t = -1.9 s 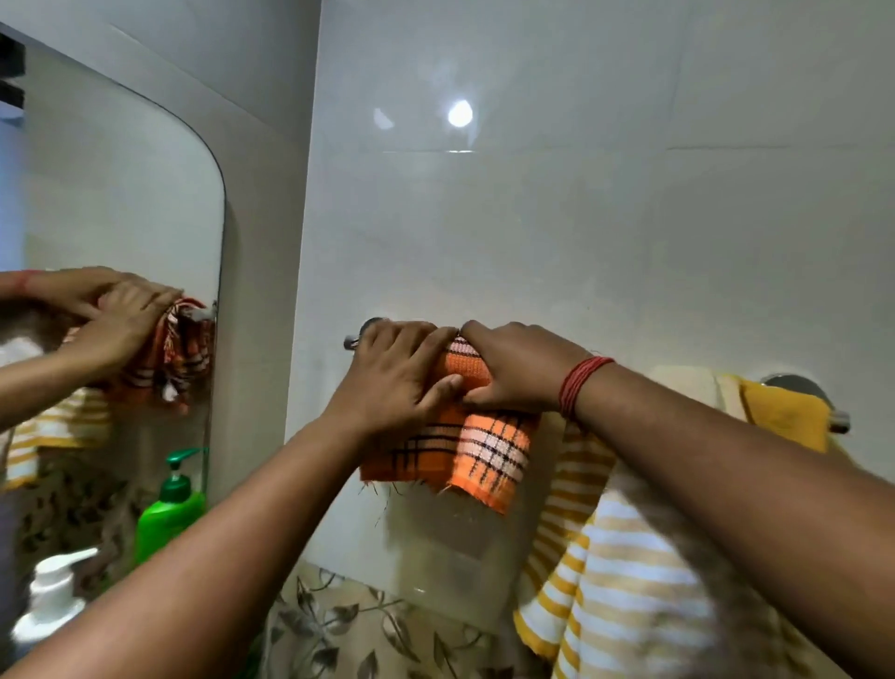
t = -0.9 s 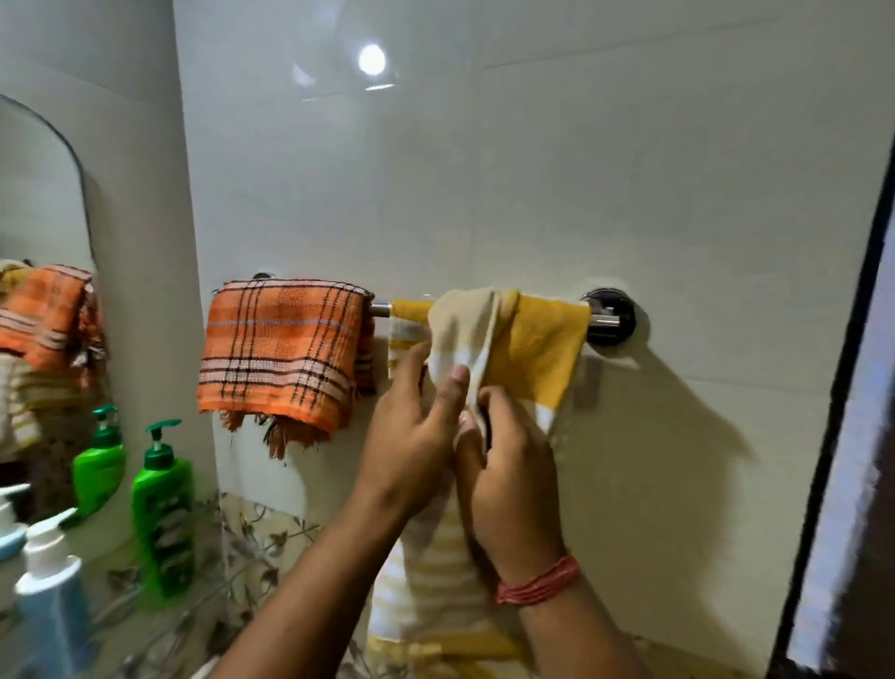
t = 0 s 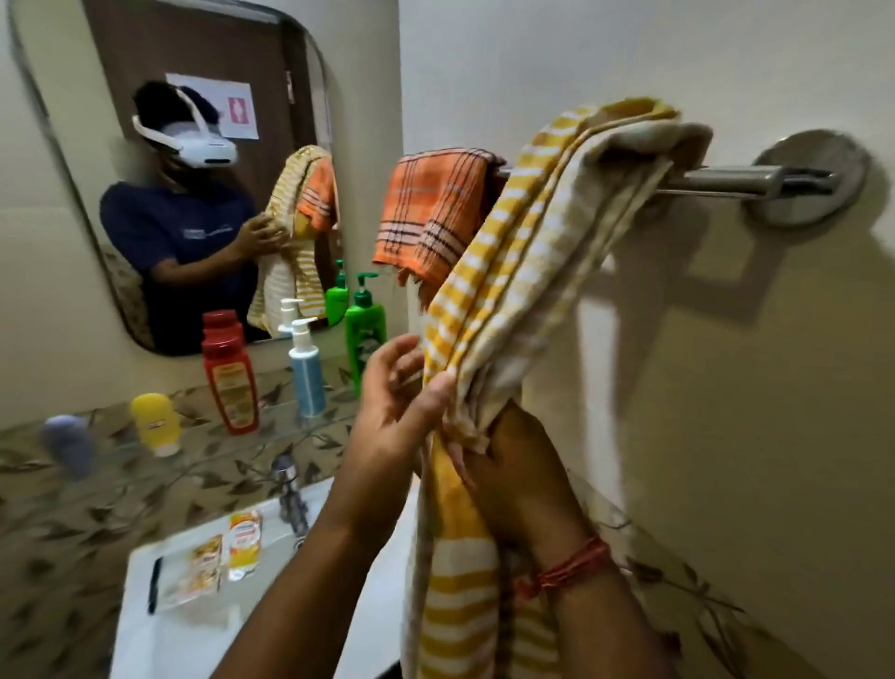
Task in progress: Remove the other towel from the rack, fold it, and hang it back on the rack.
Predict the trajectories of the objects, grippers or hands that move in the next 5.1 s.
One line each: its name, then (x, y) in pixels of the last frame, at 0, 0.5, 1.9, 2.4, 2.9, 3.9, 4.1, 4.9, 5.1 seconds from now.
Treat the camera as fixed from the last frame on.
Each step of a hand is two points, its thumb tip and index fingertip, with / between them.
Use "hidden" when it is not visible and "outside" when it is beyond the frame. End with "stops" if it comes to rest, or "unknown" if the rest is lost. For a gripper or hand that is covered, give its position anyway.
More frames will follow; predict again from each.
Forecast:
yellow and white striped towel: (482, 371) (313, 487) (318, 491) (293, 501) (296, 460) (327, 435) (311, 446) (266, 513) (253, 489)
left hand: (449, 387)/(429, 338) (271, 329)/(334, 346) (271, 457)/(288, 430) (262, 348)/(267, 355) (178, 419)/(204, 407) (192, 419)/(195, 428) (164, 388)/(156, 407) (245, 367)/(250, 345) (108, 329)/(113, 340)
right hand: (447, 424)/(450, 399) (278, 434)/(310, 455) (294, 333)/(299, 340) (223, 429)/(222, 419) (288, 329)/(259, 332) (367, 260)/(344, 265) (355, 281)/(344, 283) (200, 326)/(219, 353) (251, 339)/(258, 372)

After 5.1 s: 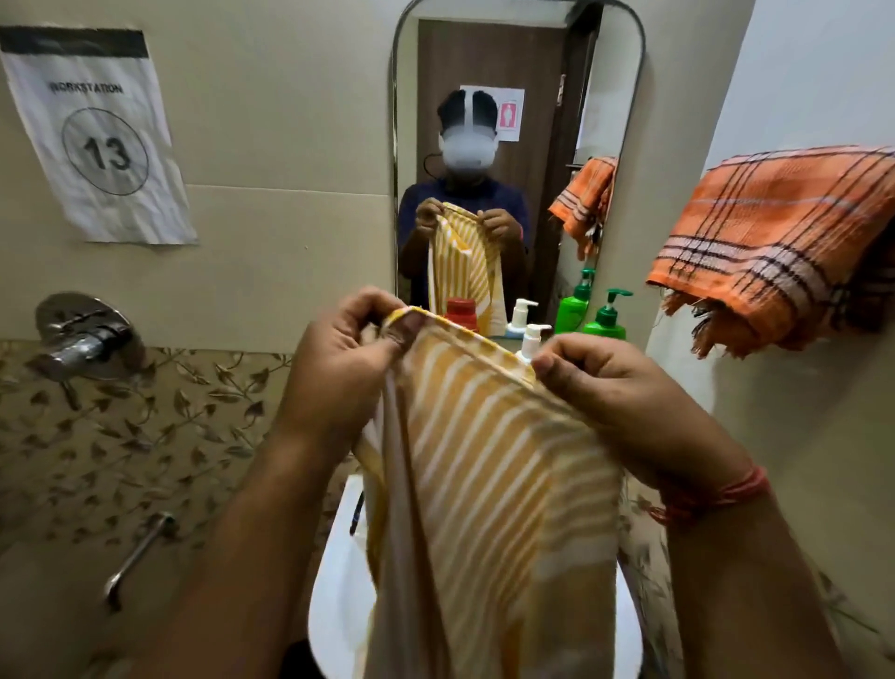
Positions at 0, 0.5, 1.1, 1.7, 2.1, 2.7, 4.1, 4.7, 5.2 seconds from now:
yellow and white striped towel: (489, 504) (462, 506) (486, 499) (498, 495) (488, 512) (506, 512) (451, 482) (445, 493) (462, 526)
left hand: (414, 310)/(417, 322) (275, 295)/(272, 302) (380, 318)/(375, 343) (375, 326)/(381, 336) (500, 384)/(501, 394) (510, 390)/(502, 402) (452, 363)/(446, 319) (459, 363)/(459, 338) (470, 375)/(482, 364)
right hand: (535, 352)/(525, 386) (578, 450)/(557, 451) (535, 402)/(540, 418) (556, 374)/(551, 397) (497, 366)/(500, 384) (510, 382)/(508, 399) (467, 379)/(466, 403) (490, 360)/(486, 372) (481, 386)/(499, 404)

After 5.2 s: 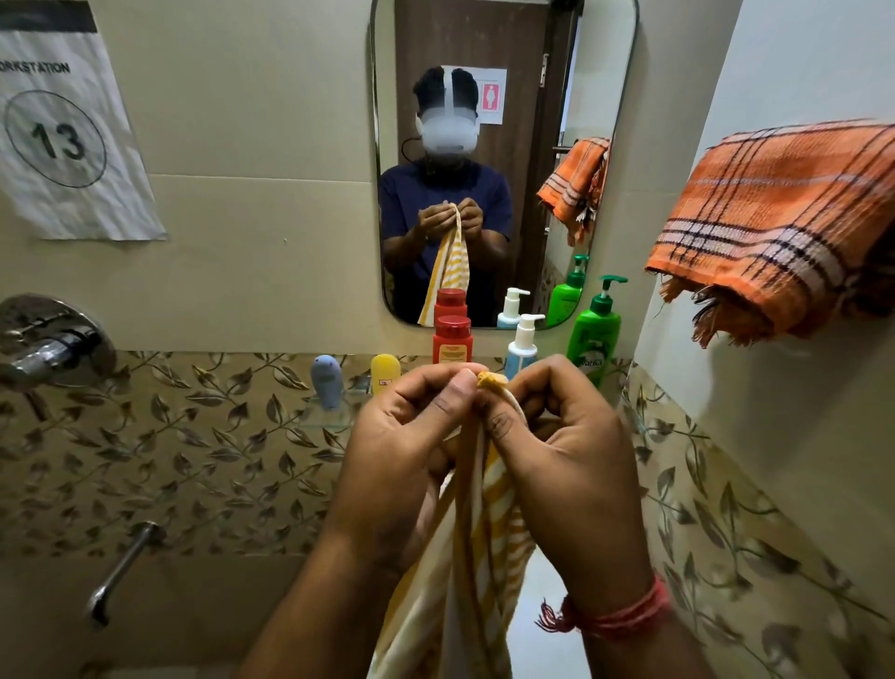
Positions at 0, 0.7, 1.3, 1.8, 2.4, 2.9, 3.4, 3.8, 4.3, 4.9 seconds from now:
yellow and white striped towel: (468, 546) (426, 565) (443, 600) (425, 660) outside (436, 674) (452, 666) (441, 671) (426, 620) (403, 570)
left hand: (472, 379)/(482, 366) (395, 358)/(397, 345) (430, 382)/(435, 356) (368, 396)/(374, 376) (394, 400)/(400, 390) (361, 397)/(366, 381) (363, 418)/(369, 393) (385, 408)/(384, 383) (349, 366)/(351, 354) (265, 330)/(258, 322)
right hand: (482, 390)/(503, 410) (442, 505)/(438, 519) (463, 490)/(424, 481) (443, 567)/(433, 579) (453, 567)/(434, 577) (466, 607)/(459, 621) (524, 553)/(506, 556) (457, 638)/(474, 650) (486, 562)/(487, 581) (485, 530)/(490, 541)

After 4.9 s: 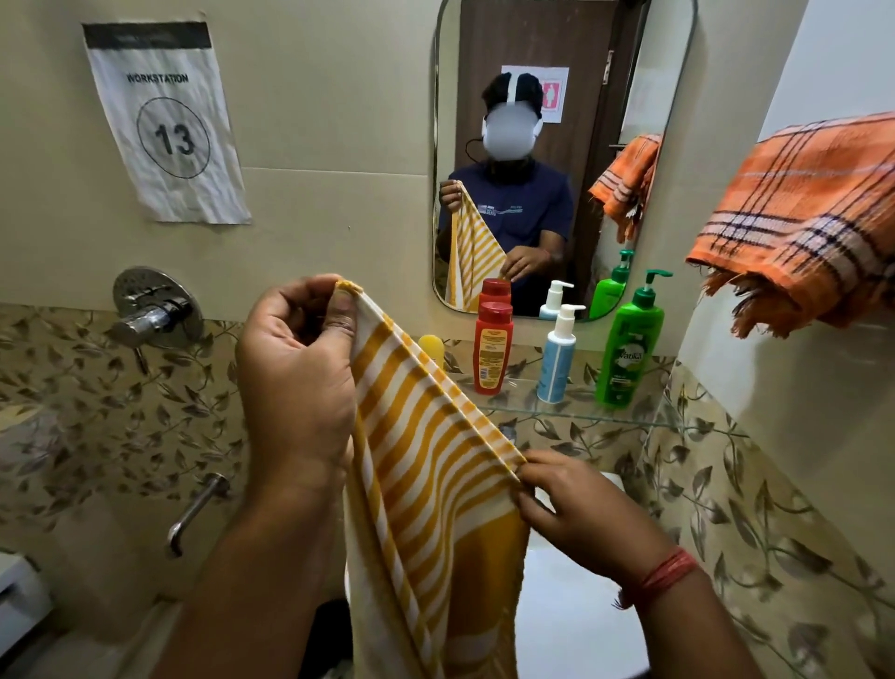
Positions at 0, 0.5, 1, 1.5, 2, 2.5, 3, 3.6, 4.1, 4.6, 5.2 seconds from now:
yellow and white striped towel: (434, 497) (415, 488) (396, 470) (388, 466) (403, 462) (419, 465) (435, 471) (448, 495) (475, 533) (486, 534) (450, 542)
left hand: (338, 284)/(334, 275) (339, 260)/(333, 249) (351, 249)/(347, 234) (362, 253)/(360, 241) (327, 262)/(320, 254) (314, 275)/(308, 271) (303, 294)/(301, 289) (350, 325)/(355, 316) (487, 421)/(483, 427) (456, 389)/(457, 405) (437, 369)/(442, 383)
right hand: (509, 486)/(513, 498) (466, 525)/(475, 542) (439, 477)/(439, 468) (416, 479)/(407, 463) (472, 463)/(460, 470) (516, 457)/(510, 464) (536, 437)/(534, 449) (507, 412)/(505, 433) (489, 417)/(495, 442) (510, 429)/(523, 472) (458, 484)/(465, 501)

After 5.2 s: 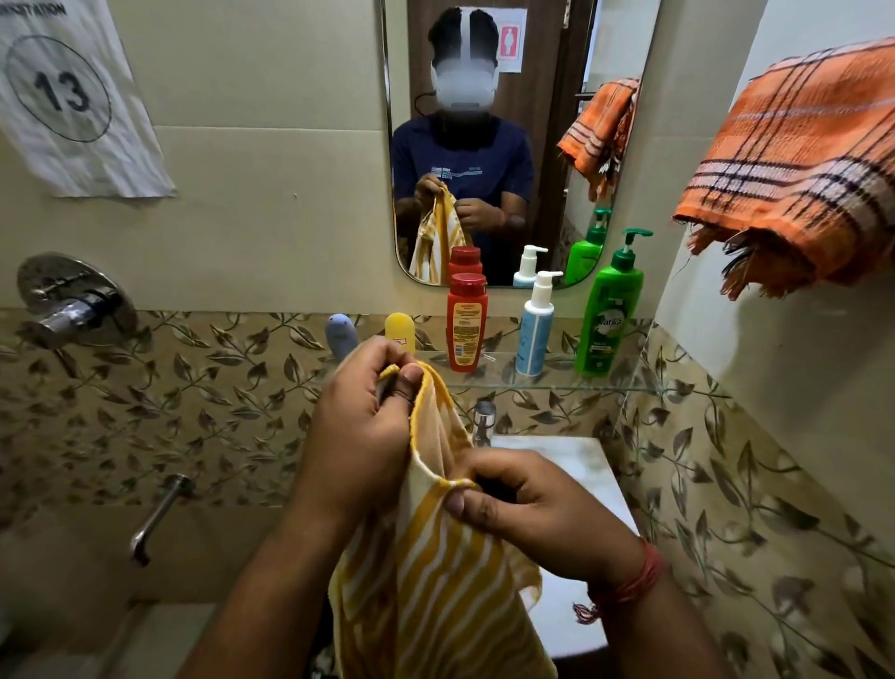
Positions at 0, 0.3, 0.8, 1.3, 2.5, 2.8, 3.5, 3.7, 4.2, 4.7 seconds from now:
yellow and white striped towel: (441, 560) (413, 533) (397, 514) (396, 508) (462, 531) (467, 545) (481, 595) (482, 613) outside (454, 653)
left hand: (410, 360)/(418, 377) (314, 321)/(324, 334) (233, 306)/(246, 321) (216, 306)/(225, 319) (444, 335)/(461, 332) (463, 394)/(464, 391) (491, 438)/(483, 402) (482, 447)/(476, 418) (509, 516)/(486, 493) (355, 418)/(346, 408)
right hand: (444, 491)/(453, 507) (470, 515)/(477, 531) (543, 476)/(545, 491) (569, 464)/(571, 477) (452, 382)/(461, 390) (461, 388)/(470, 400) (473, 406)/(496, 419) (484, 423)/(495, 423) (498, 506)/(504, 509) (480, 618)/(473, 598)

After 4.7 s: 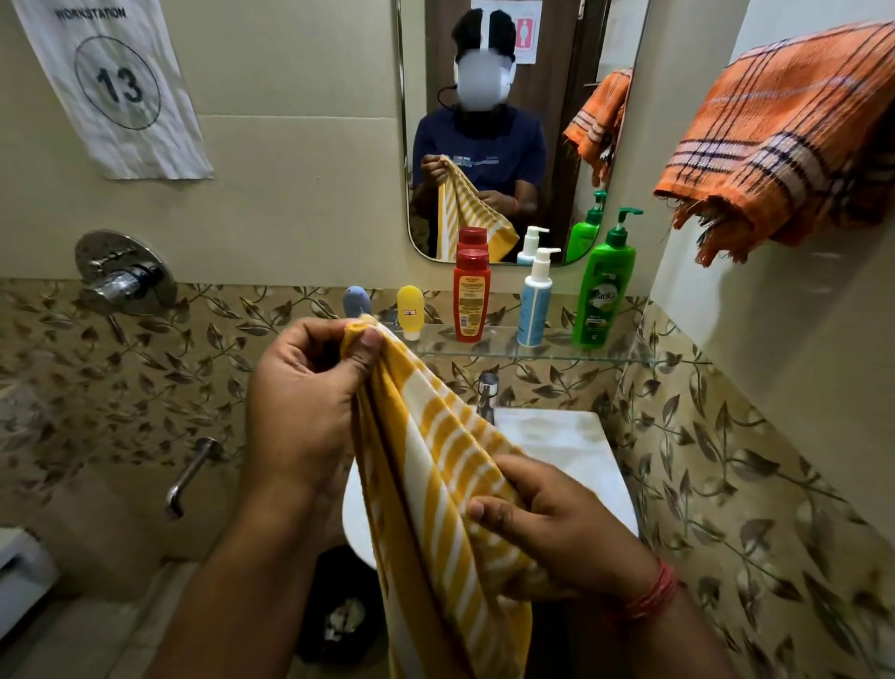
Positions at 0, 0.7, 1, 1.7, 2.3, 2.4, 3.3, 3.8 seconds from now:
yellow and white striped towel: (441, 511) (423, 505) (441, 507) (449, 505) (430, 502) (431, 501) (457, 492) (464, 507)
left hand: (368, 331)/(361, 324) (252, 322)/(235, 331) (256, 321)/(237, 327) (242, 308)/(229, 315) (255, 318)/(237, 324) (257, 321)/(239, 325) (343, 315)/(333, 299) (477, 347)/(480, 318)
right hand: (463, 496)/(460, 489) (567, 496)/(585, 498) (610, 449)/(616, 452) (607, 376)/(605, 376) (605, 400)/(622, 406) (608, 396)/(621, 407) (580, 344)/(577, 333) (482, 332)/(490, 306)

